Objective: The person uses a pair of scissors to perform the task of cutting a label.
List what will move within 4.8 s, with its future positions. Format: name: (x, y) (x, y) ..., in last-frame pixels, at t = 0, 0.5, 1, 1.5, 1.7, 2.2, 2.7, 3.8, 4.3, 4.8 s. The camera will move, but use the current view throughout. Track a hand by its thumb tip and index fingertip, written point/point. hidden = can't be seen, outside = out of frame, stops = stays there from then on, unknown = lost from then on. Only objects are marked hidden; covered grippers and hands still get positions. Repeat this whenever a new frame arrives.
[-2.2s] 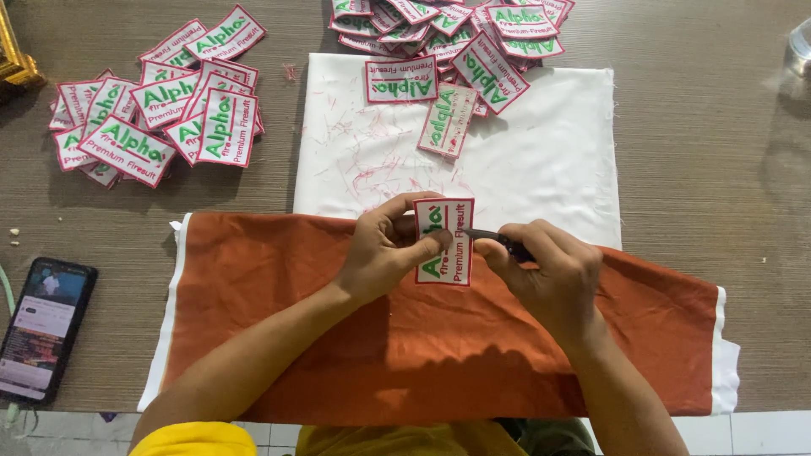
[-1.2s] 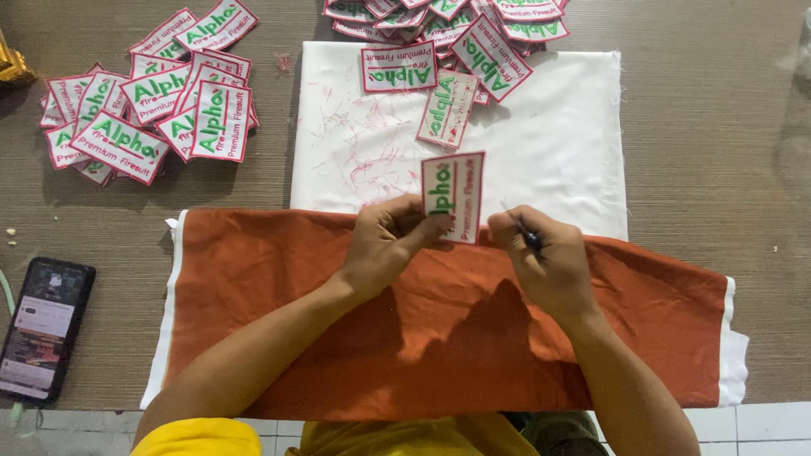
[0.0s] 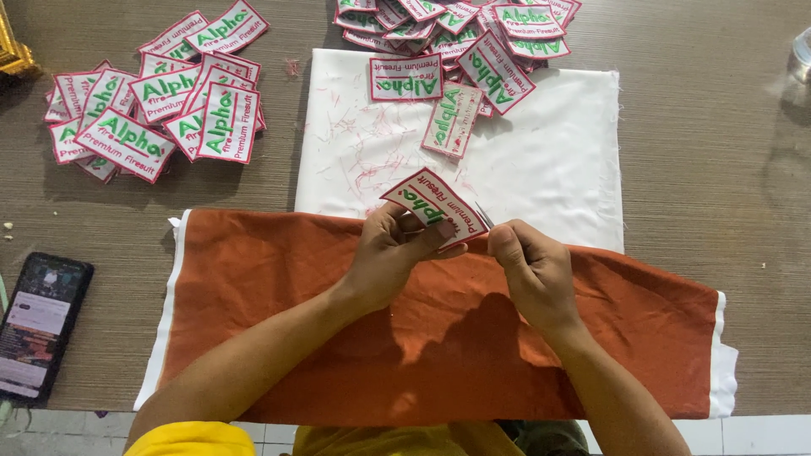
black thread snips (scissors): (492, 227) (491, 228) (498, 238) (503, 232) (501, 234) (505, 241) (504, 243) (514, 250) (517, 236) (494, 231)
red-bordered Alpha label: (436, 208) (435, 209) (435, 211) (438, 199) (444, 199) (452, 205) (450, 205) (471, 226) (466, 224) (455, 205)
left hand: (454, 229)/(448, 204) (450, 226)/(444, 202) (459, 232)/(452, 205) (448, 226)/(441, 203) (453, 227)/(451, 200) (455, 232)/(454, 200) (453, 233)/(449, 200) (464, 248)/(456, 227) (461, 239)/(465, 232) (448, 228)/(455, 217)
right hand: (501, 224)/(490, 260) (500, 224)/(500, 267) (497, 225)/(497, 270) (483, 238)/(506, 214) (480, 234)/(501, 218) (487, 237)/(504, 235) (484, 240)/(503, 236) (465, 243)/(490, 225) (484, 228)/(494, 220) (468, 234)/(502, 224)

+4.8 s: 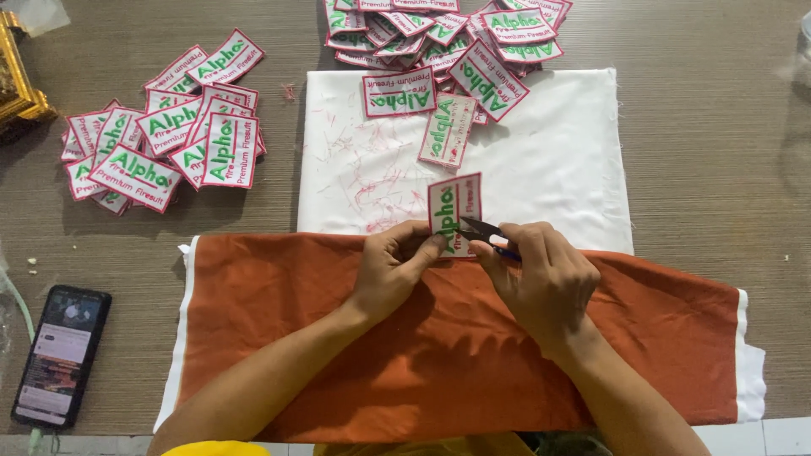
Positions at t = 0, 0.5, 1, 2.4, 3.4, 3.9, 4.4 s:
red-bordered Alpha label: (455, 215) (456, 213) (456, 221) (454, 221) (462, 228) (468, 234) (457, 222)
left hand: (450, 238)/(455, 227) (450, 239)/(457, 230) (450, 240)/(460, 234) (448, 239)/(457, 233) (456, 243)/(464, 237) (455, 251)/(469, 243) (444, 244)/(457, 231)

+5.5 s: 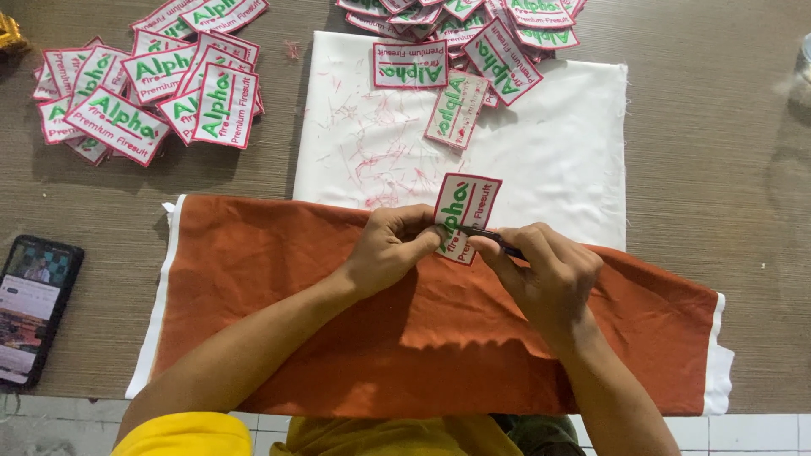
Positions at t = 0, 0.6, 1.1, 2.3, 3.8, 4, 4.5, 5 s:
black thread snips (scissors): (497, 239) (496, 241) (518, 230) (499, 222) (505, 229) (505, 229) (504, 229) (497, 235)
red-bordered Alpha label: (465, 218) (468, 218) (465, 205) (465, 190) (472, 197) stops
left hand: (445, 234)/(461, 226) (448, 234)/(464, 229) (446, 219)/(460, 211) (454, 222)/(460, 209) (454, 225)/(462, 216) (458, 227)/(463, 219) (459, 232)/(465, 225) (454, 232)/(460, 226)
right hand: (474, 236)/(501, 237) (473, 237)/(504, 239) (476, 241)/(504, 221) (486, 223)/(506, 210) (481, 230)/(509, 222) (480, 231)/(509, 222) (480, 231)/(503, 225) (482, 234)/(499, 230)

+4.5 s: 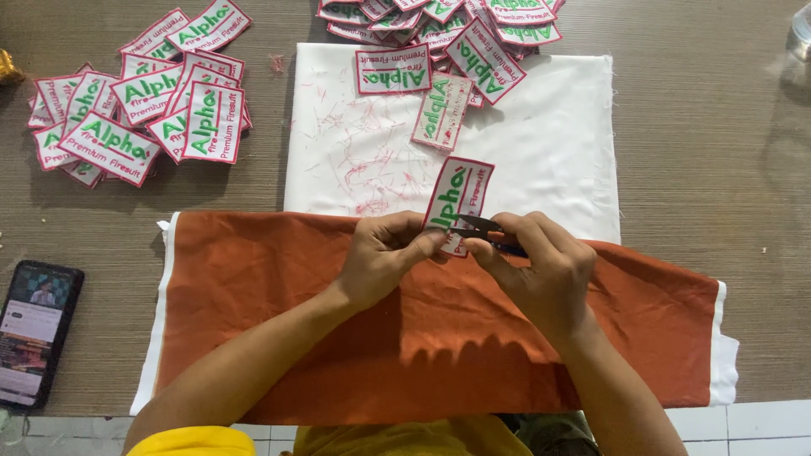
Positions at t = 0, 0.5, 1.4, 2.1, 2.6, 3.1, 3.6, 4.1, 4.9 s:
black thread snips (scissors): (492, 232) (486, 238) (517, 224) (501, 252) (507, 238) (495, 233) (481, 235) stops
red-bordered Alpha label: (457, 205) (457, 206) (447, 186) (446, 215) (462, 240) (463, 217) (468, 218) stops
left hand: (447, 236)/(453, 229) (442, 236)/(448, 231) (439, 228)/(448, 209) (438, 221)/(444, 204) (453, 247)/(454, 210) (433, 216)/(438, 204) (443, 219)/(445, 206) stops
right hand: (468, 235)/(491, 227) (469, 238)/(487, 233) (488, 221)/(513, 215) (469, 239)/(465, 246) (482, 227)/(484, 223) (473, 243)/(502, 227) (458, 236)/(481, 226) (467, 236)/(492, 231) (465, 238)/(492, 234)

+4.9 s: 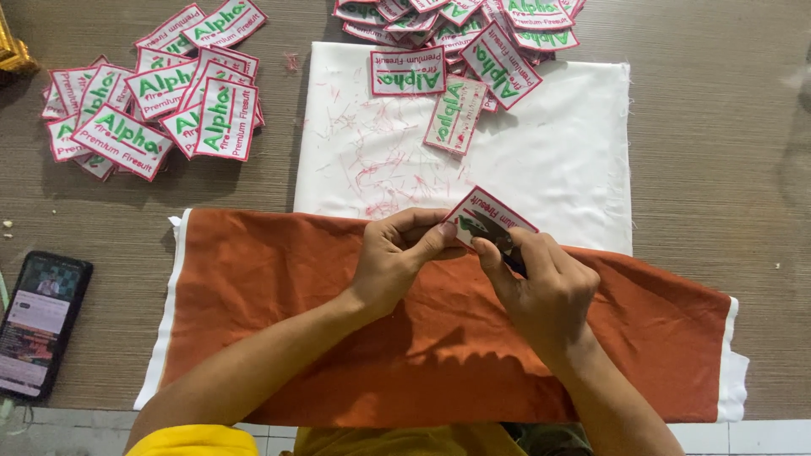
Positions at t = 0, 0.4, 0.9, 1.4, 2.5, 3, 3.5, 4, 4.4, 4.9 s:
black thread snips (scissors): (499, 241) (500, 239) (507, 241) (499, 246) (559, 217) (544, 218) (505, 231) (506, 225) (576, 214) (518, 225)
red-bordered Alpha label: (488, 224) (488, 222) (484, 232) (481, 231) (474, 250) (469, 243) (467, 242) (472, 248) (481, 266) (455, 219)
left hand: (455, 225)/(459, 212) (458, 225)/(462, 212) (456, 227)/(462, 218) (458, 230)/(465, 224) (463, 234)/(461, 218) (453, 226)/(451, 212) (452, 225)/(448, 212) (455, 230)/(453, 217) (470, 248)/(469, 234) (433, 207)/(426, 201)
right hand: (479, 242)/(506, 239) (476, 243)/(506, 238) (482, 242)/(504, 241) (475, 248)/(499, 243) (528, 204)/(511, 205) (560, 206)/(530, 231) (513, 229)/(512, 265) (520, 222)/(516, 266) (549, 201)/(532, 207) (529, 224)/(519, 256)

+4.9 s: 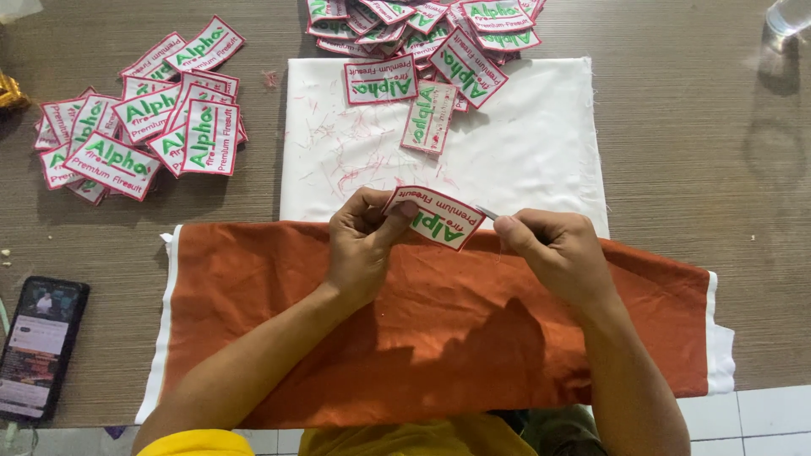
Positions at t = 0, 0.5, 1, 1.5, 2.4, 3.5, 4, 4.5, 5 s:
black thread snips (scissors): (495, 218) (515, 230) (572, 174) (581, 179) (516, 202) (474, 222) (485, 225) (484, 227) (494, 229)
red-bordered Alpha label: (435, 217) (434, 213) (417, 192) (214, 136) (191, 150) stops
red-bordered Alpha label: (380, 80) (380, 80) (380, 80) (380, 80) (446, 179) (447, 222) (450, 243) stops
left hand: (412, 206)/(405, 201) (414, 203)/(405, 202) (395, 181)/(386, 168) (186, 109)/(163, 66) (412, 163)/(417, 151) (426, 217)/(428, 187) (433, 223)/(433, 182) stops
right hand: (505, 215)/(499, 248) (473, 223)/(476, 224) (558, 163)/(535, 169) (559, 171)/(543, 168) (474, 202)/(495, 151) (452, 224)/(475, 208) (458, 227)/(483, 210) (456, 228)/(488, 214) (467, 224)/(494, 219)

